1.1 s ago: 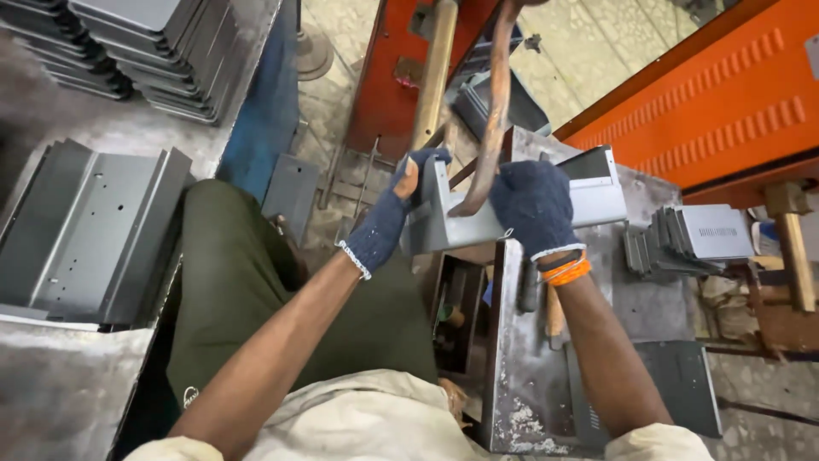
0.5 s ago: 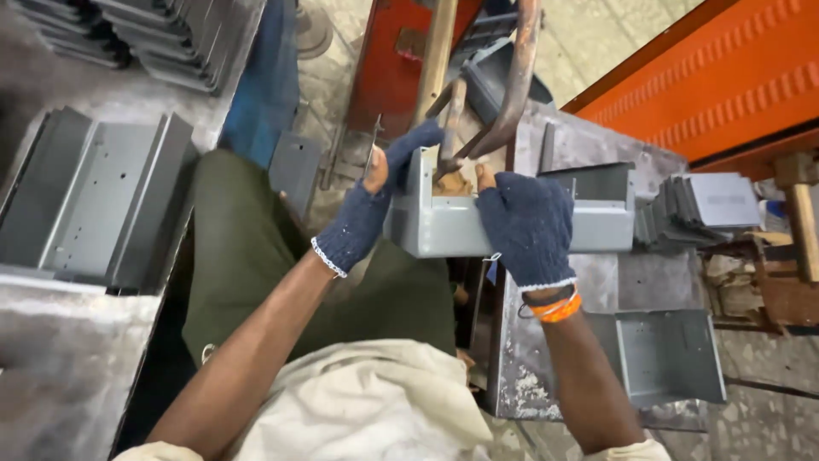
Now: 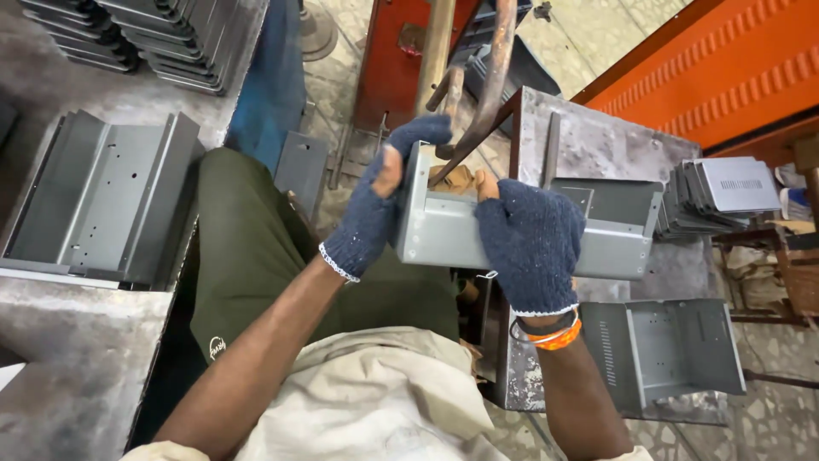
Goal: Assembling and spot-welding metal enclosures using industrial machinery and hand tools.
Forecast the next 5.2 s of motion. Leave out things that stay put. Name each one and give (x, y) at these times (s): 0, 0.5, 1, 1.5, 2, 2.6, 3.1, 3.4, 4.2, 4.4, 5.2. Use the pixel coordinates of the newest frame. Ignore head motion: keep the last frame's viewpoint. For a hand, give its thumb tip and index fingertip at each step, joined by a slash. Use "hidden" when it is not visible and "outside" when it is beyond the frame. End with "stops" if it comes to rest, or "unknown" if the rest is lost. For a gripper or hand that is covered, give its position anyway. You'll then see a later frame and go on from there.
grey sheet-metal enclosure: (525, 224) (532, 179) (526, 169) (536, 173) (472, 192) (500, 208) (352, 100) (352, 86) (352, 91) (352, 89) (352, 96)
left hand: (390, 149)/(441, 133) (437, 110)/(459, 104) (438, 108)/(459, 105) (417, 95)/(471, 94) (323, 163)/(335, 150) (369, 147)/(365, 189) (431, 93)/(387, 102) (429, 86)/(390, 80) (421, 68)/(398, 66) (417, 74)/(398, 66) (421, 80)/(399, 73)
right hand: (482, 178)/(504, 227) (504, 134)/(513, 165) (508, 146)/(515, 159) (502, 147)/(522, 178) (577, 211)/(582, 192) (559, 221)/(563, 200) (467, 191)/(489, 121) (454, 173)/(480, 112) (449, 183)/(479, 126) stops

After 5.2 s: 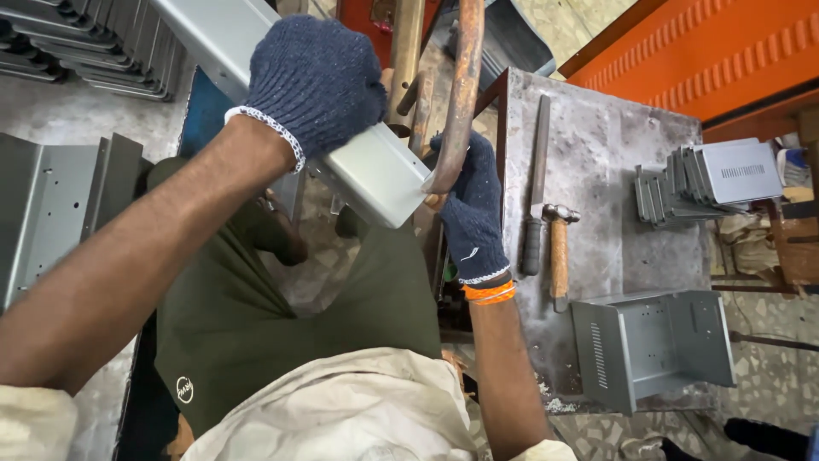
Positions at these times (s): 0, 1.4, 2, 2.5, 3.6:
grey sheet-metal enclosure: (301, 102) (325, 75) (326, 75) (321, 93) (290, 231)
ball-peen hammer with wooden handle: (559, 251) (559, 251) (559, 251) (559, 251) (498, 323)
left hand: (381, 77)/(356, 69) (391, 64)/(380, 53) (397, 72)/(383, 68) (377, 90)/(354, 108) (332, 172)/(323, 198)
right hand: (420, 201)/(451, 132) (481, 142)/(463, 118) (475, 147)/(463, 122) (527, 154)/(488, 134) (491, 326)/(480, 332)

